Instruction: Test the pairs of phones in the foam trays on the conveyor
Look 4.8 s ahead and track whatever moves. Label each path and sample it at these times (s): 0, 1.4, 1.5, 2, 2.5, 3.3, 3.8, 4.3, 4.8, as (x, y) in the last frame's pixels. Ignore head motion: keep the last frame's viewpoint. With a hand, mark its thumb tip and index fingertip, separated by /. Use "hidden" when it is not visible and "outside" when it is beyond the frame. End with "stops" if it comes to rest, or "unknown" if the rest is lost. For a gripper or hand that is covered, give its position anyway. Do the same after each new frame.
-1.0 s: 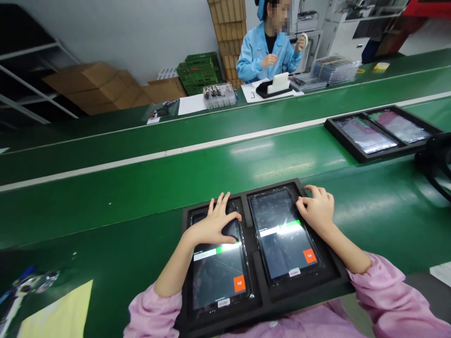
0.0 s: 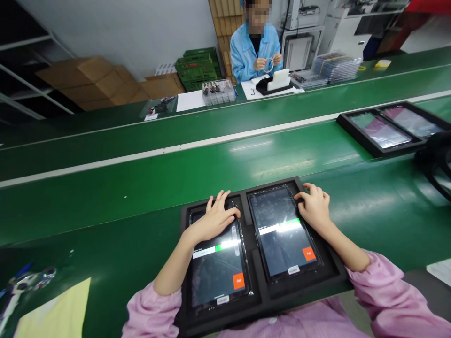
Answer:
left hand: (231, 214)/(237, 218) (227, 206)/(233, 201) (226, 206)/(234, 202) (224, 204)/(233, 204) (223, 206)/(233, 205) (192, 288)/(179, 252) (203, 270)/(189, 232) (212, 229)/(206, 205) (239, 206)/(239, 199)
right hand: (304, 202)/(296, 200) (304, 203)/(296, 198) (304, 202)/(296, 198) (304, 202)/(296, 198) (303, 202)/(295, 198) (287, 273)/(272, 275) (283, 242)/(275, 250) (287, 218)/(281, 222) (305, 195)/(290, 184)

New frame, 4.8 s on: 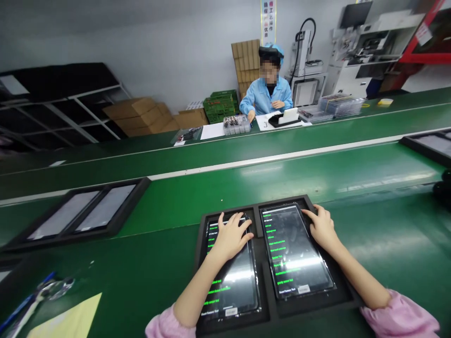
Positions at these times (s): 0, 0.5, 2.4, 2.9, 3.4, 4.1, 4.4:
black foam tray with two tablets: (264, 262) (264, 262) (230, 201) (292, 185) stops
black foam tray with two tablets: (85, 211) (85, 211) (85, 211) (90, 217) (113, 215) (226, 244) (258, 272)
left hand: (249, 230)/(250, 223) (249, 231)/(250, 223) (260, 213)/(258, 196) (184, 199)/(175, 199) (183, 206)/(178, 209) (298, 325)/(300, 298) (198, 295)/(208, 287)

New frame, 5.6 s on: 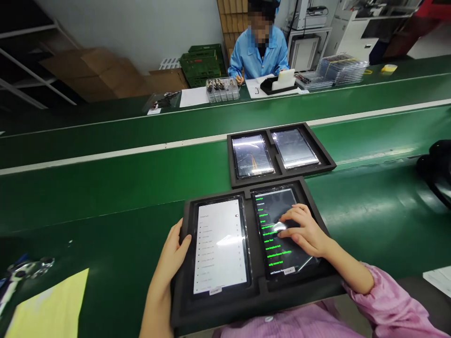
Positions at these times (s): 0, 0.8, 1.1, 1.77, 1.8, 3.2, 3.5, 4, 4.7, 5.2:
left hand: (188, 232)/(185, 217) (189, 232)/(176, 215) (189, 236)/(177, 215) (194, 236)/(179, 215) (193, 236)/(179, 215) (193, 239)/(194, 242) (185, 242)/(182, 231) (199, 242)/(201, 242) (196, 252)/(186, 239) (191, 237)/(182, 224)
right hand: (293, 235)/(278, 238) (281, 234)/(271, 237) (278, 240)/(271, 243) (296, 227)/(281, 224) (295, 228)/(279, 225) (288, 231)/(276, 227) (288, 231)/(276, 227) (287, 231)/(276, 228) (286, 231)/(276, 228) (283, 239)/(271, 231)

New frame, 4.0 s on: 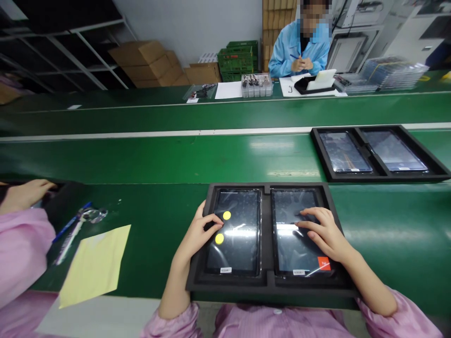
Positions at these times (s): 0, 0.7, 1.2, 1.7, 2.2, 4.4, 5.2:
left hand: (221, 223)/(221, 224) (217, 232)/(210, 218) (214, 217)/(207, 205) (216, 218)/(206, 203) (242, 195)/(246, 195) (258, 195)/(257, 192) (245, 189)/(248, 189)
right hand: (310, 231)/(297, 226) (309, 231)/(297, 226) (305, 237)/(291, 229) (300, 238)/(290, 226) (307, 196)/(302, 192) (302, 186)/(302, 189) (303, 184)/(311, 189)

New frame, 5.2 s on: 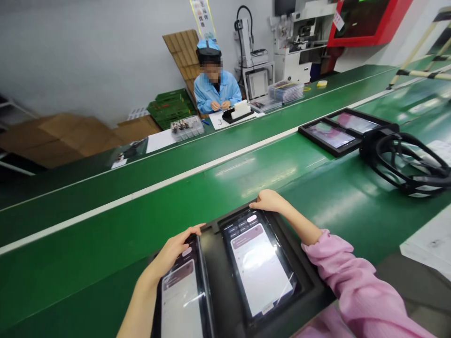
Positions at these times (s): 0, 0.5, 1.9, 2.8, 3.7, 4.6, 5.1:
left hand: (190, 242)/(198, 238) (192, 243)/(199, 237) (210, 286)/(217, 234) (213, 255)/(216, 256) (184, 265)/(190, 235) (212, 256)/(214, 246) (213, 251)/(210, 231)
right hand: (250, 205)/(260, 206) (245, 219)/(254, 207) (262, 243)/(261, 250) (281, 220)/(276, 222) (277, 221)/(269, 219) (281, 218)/(271, 213) (282, 215)/(271, 212)

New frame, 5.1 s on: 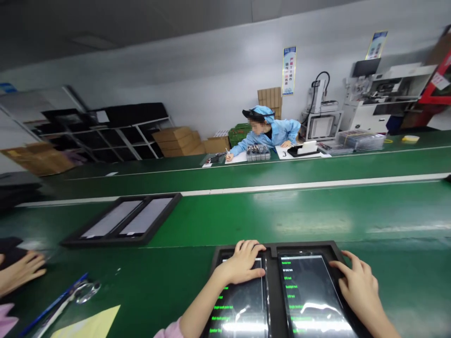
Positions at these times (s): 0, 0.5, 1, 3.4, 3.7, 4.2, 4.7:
black foam tray with two tablets: (276, 299) (276, 299) (262, 245) (304, 208) stops
black foam tray with two tablets: (130, 219) (130, 219) (130, 219) (243, 276) outside outside outside
left hand: (267, 272)/(265, 250) (257, 254)/(255, 240) (280, 287)/(281, 253) outside outside (263, 281)/(267, 264) (270, 276)/(270, 260)

